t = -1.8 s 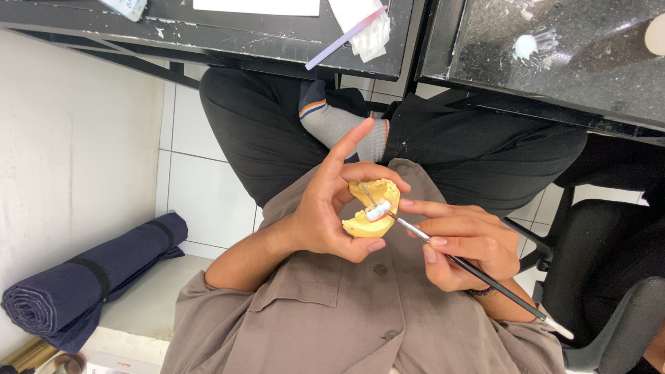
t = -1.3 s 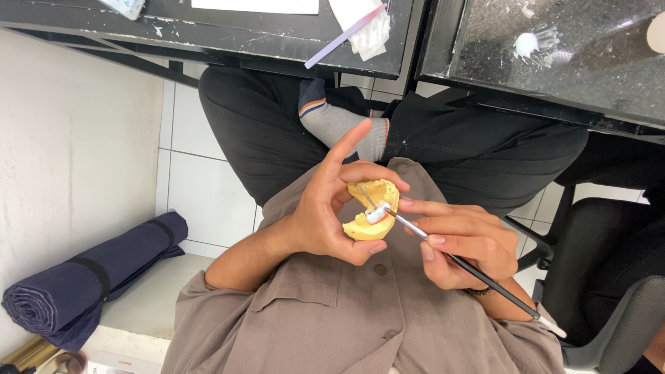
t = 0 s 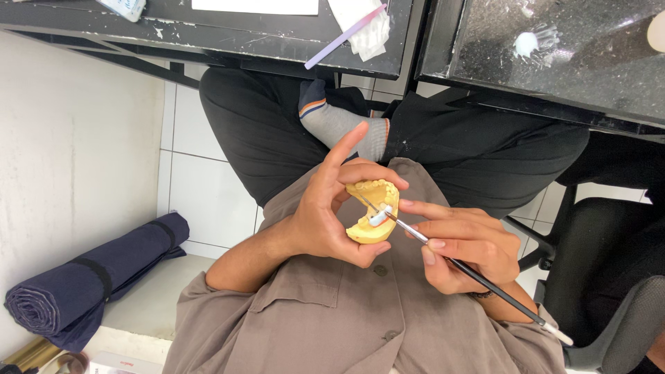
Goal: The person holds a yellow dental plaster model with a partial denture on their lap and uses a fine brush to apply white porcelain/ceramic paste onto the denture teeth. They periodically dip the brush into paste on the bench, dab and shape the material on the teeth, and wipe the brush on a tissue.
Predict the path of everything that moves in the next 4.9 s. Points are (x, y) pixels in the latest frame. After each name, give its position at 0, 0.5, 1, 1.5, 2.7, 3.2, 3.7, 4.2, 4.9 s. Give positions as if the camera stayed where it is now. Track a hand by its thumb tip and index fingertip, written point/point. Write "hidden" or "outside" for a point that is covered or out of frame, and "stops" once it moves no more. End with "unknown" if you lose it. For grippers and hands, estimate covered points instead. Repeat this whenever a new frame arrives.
yellow dental plaster model: hidden hidden (373, 215) (373, 221) (354, 201) (348, 190) (344, 171) (334, 165) (335, 167)
fine black-handled brush: (477, 276) (481, 276) (490, 267) (486, 273) hidden hidden hidden (393, 103) (466, 141)
right hand: (421, 239)/(438, 235) (425, 239)/(440, 232) (442, 237)/(450, 230) (431, 243)/(442, 235) unknown

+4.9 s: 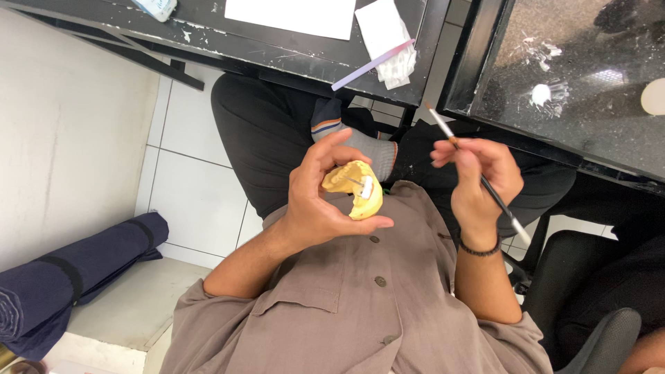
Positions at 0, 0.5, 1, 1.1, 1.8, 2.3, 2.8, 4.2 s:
yellow dental plaster model: (355, 188) (313, 174) (282, 169) (288, 168) (316, 167) (317, 165) (341, 201) (355, 270)
fine black-handled brush: (479, 175) (351, 77) (325, 43) (369, 60) (382, 181) (378, 194) (420, 191) (476, 329)
white tissue sheet: (289, 15) (289, 15) (310, 23) (314, 70) (325, 139) (324, 136) (368, 197) (385, 310)
left hand: (387, 223)/(348, 130) (351, 191)/(301, 120) (328, 176)/(239, 118) (334, 170)/(238, 117) (355, 164)/(279, 117) (359, 165)/(274, 117) (364, 229)/(327, 121) (348, 309)/(409, 187)
right hand: (464, 144)/(459, 138) (316, 54)/(321, 25) (287, 1)/(303, 1) (321, 54)/(353, 64) (343, 173)/(371, 191) (349, 177)/(368, 201) (378, 187)/(414, 193) (415, 293)/(434, 291)

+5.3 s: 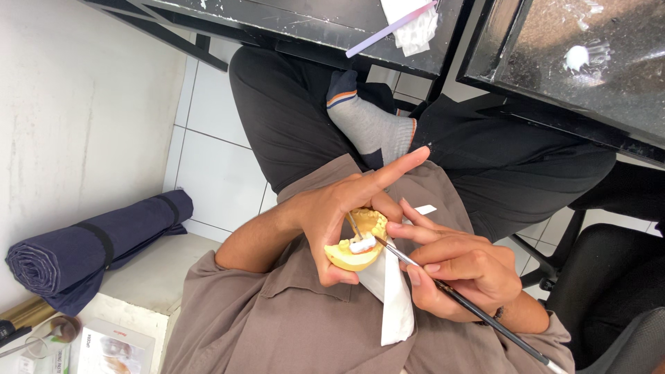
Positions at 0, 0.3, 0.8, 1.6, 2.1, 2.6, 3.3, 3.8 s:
yellow dental plaster model: (359, 241) (358, 242) (358, 243) (366, 226) (373, 200) (376, 200) (372, 228) (366, 239)
fine black-handled brush: (473, 308) (473, 309) (475, 307) (583, 194) (662, 93) (651, 97) (485, 274) (460, 281)
white tissue sheet: (393, 286) (391, 286) (392, 287) (408, 250) (419, 200) (421, 202) (421, 258) (407, 285)
left hand: (350, 278)/(413, 156) (349, 279)/(413, 158) (349, 280)/(414, 161) (373, 263)/(399, 139) (388, 227)/(380, 115) (390, 228)/(389, 120) (373, 263)/(400, 131) (358, 274)/(414, 146)
right hand: (412, 269)/(429, 262) (412, 267)/(428, 262) (413, 269)/(430, 262) (542, 177)/(554, 174) (647, 80)/(642, 83) (622, 82)/(616, 87) (439, 265)/(460, 259) (411, 264)/(430, 257)

